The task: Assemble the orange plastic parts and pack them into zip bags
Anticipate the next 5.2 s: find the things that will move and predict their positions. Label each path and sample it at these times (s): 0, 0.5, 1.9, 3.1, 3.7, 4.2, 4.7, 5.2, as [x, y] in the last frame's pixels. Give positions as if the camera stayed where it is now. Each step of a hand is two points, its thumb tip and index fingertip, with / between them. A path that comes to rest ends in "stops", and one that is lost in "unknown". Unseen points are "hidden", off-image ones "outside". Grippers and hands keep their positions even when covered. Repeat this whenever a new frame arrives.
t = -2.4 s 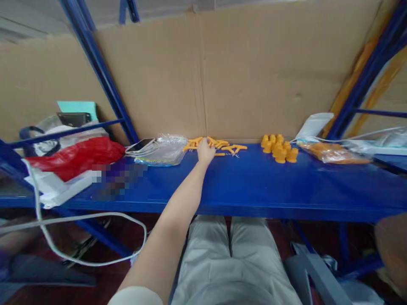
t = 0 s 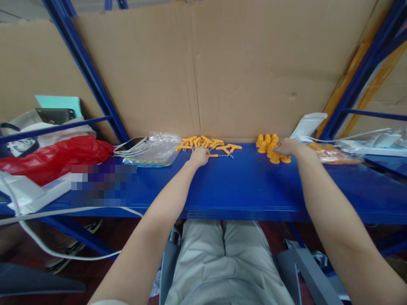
orange T-handle corkscrew: [213, 156] [212, 157] [218, 154] [222, 152] stops
orange plastic cap: [286, 158] [250, 156] [240, 154] [235, 152] stops
left hand: [206, 155]/[209, 156] [203, 157]/[207, 156] [211, 154]/[216, 154] [217, 155]/[218, 150] stops
right hand: [272, 150]/[274, 151] [247, 161]/[250, 159] [241, 156]/[236, 152] [237, 152]/[235, 145] [238, 152]/[237, 147] [236, 153]/[237, 148] [236, 150]/[238, 152] [237, 154]/[237, 150]

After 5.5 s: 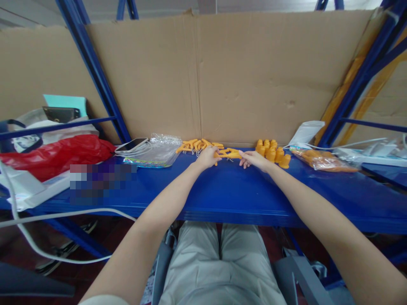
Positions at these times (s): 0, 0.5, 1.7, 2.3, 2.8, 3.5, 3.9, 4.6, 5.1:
orange T-handle corkscrew: [223, 155] [224, 156] [223, 156] [223, 156] [223, 156] [232, 143] [245, 152] stops
orange plastic cap: [235, 155] [235, 156] [234, 156] [233, 155] [234, 156] [247, 143] [252, 153] [247, 161] [247, 161]
left hand: [218, 159]/[219, 154] [218, 158]/[219, 154] [219, 159]/[219, 154] [219, 158]/[219, 154] [219, 159]/[219, 155] [221, 155]/[221, 142] [224, 162]/[227, 154] [223, 164]/[224, 162] [223, 164]/[223, 163]
right hand: [236, 153]/[237, 157] [236, 153]/[239, 156] [235, 151]/[238, 160] [235, 152]/[235, 154] [235, 160]/[234, 154] [245, 149]/[244, 140] [251, 156]/[246, 152] [267, 143]/[266, 143] [263, 156]/[264, 150]

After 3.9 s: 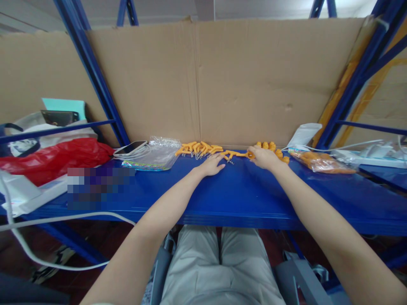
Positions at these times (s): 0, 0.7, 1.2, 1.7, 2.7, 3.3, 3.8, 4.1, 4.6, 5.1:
orange plastic cap: [251, 156] [246, 165] stops
orange T-handle corkscrew: [224, 156] [224, 156] [224, 156] [224, 156] [217, 159] stops
orange plastic cap: hidden hidden [264, 161] [259, 161] [255, 160] [252, 157] [248, 156] [245, 156] stops
left hand: [223, 165]/[226, 157] [222, 166]/[223, 165] [222, 167]/[223, 165] [222, 163]/[226, 158] [217, 156]/[215, 155] [218, 161]/[216, 162] stops
right hand: [250, 159]/[245, 154] [266, 146]/[265, 145] [262, 158]/[263, 152] [257, 158]/[256, 152] [253, 159]/[251, 156] [249, 162]/[249, 161] [248, 158]/[243, 154] [248, 158]/[241, 154] [248, 157]/[242, 154] [244, 156]/[240, 153]

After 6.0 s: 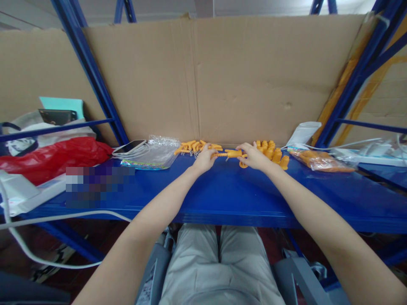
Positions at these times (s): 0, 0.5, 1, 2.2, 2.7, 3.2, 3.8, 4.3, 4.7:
right hand: [239, 157]/[234, 152] [238, 158]/[234, 150] [234, 160]/[232, 153] [233, 156]/[234, 153] [233, 158]/[236, 153] [233, 157]/[235, 154] [231, 154]/[237, 160] [231, 157]/[234, 154] [231, 157]/[235, 156]

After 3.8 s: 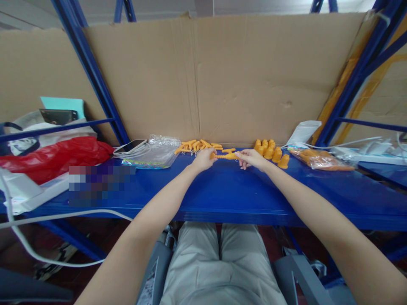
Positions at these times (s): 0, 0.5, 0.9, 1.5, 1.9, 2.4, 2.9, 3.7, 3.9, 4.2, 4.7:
right hand: [231, 153]/[237, 159] [231, 156]/[234, 153] [232, 156]/[235, 155] [231, 150]/[239, 160] [233, 148]/[237, 159] [234, 158]/[233, 151] [234, 159]/[233, 153] [232, 163]/[232, 162] [232, 160]/[231, 155] [232, 158]/[230, 154] [232, 160]/[232, 158]

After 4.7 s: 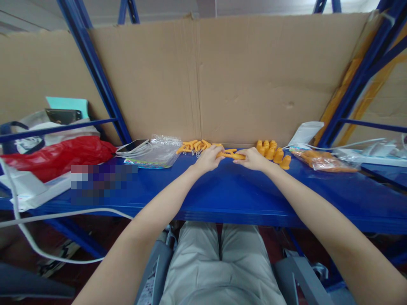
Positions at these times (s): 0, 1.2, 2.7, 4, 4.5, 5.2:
orange T-handle corkscrew: [226, 155] [225, 155] [242, 145] [236, 152] [234, 152] [231, 154]
orange plastic cap: [239, 157] [239, 156] [253, 149] [241, 158] [239, 159] [237, 160]
orange T-handle corkscrew: hidden hidden [235, 153] [220, 164] stops
left hand: [222, 156]/[224, 153] [220, 156]/[223, 154] [230, 161]/[234, 162] [218, 165]/[219, 164] stops
right hand: [233, 160]/[233, 159] [234, 160]/[232, 156] [248, 149]/[249, 146] [235, 161]/[235, 154] [241, 159]/[232, 153] [241, 157]/[235, 157]

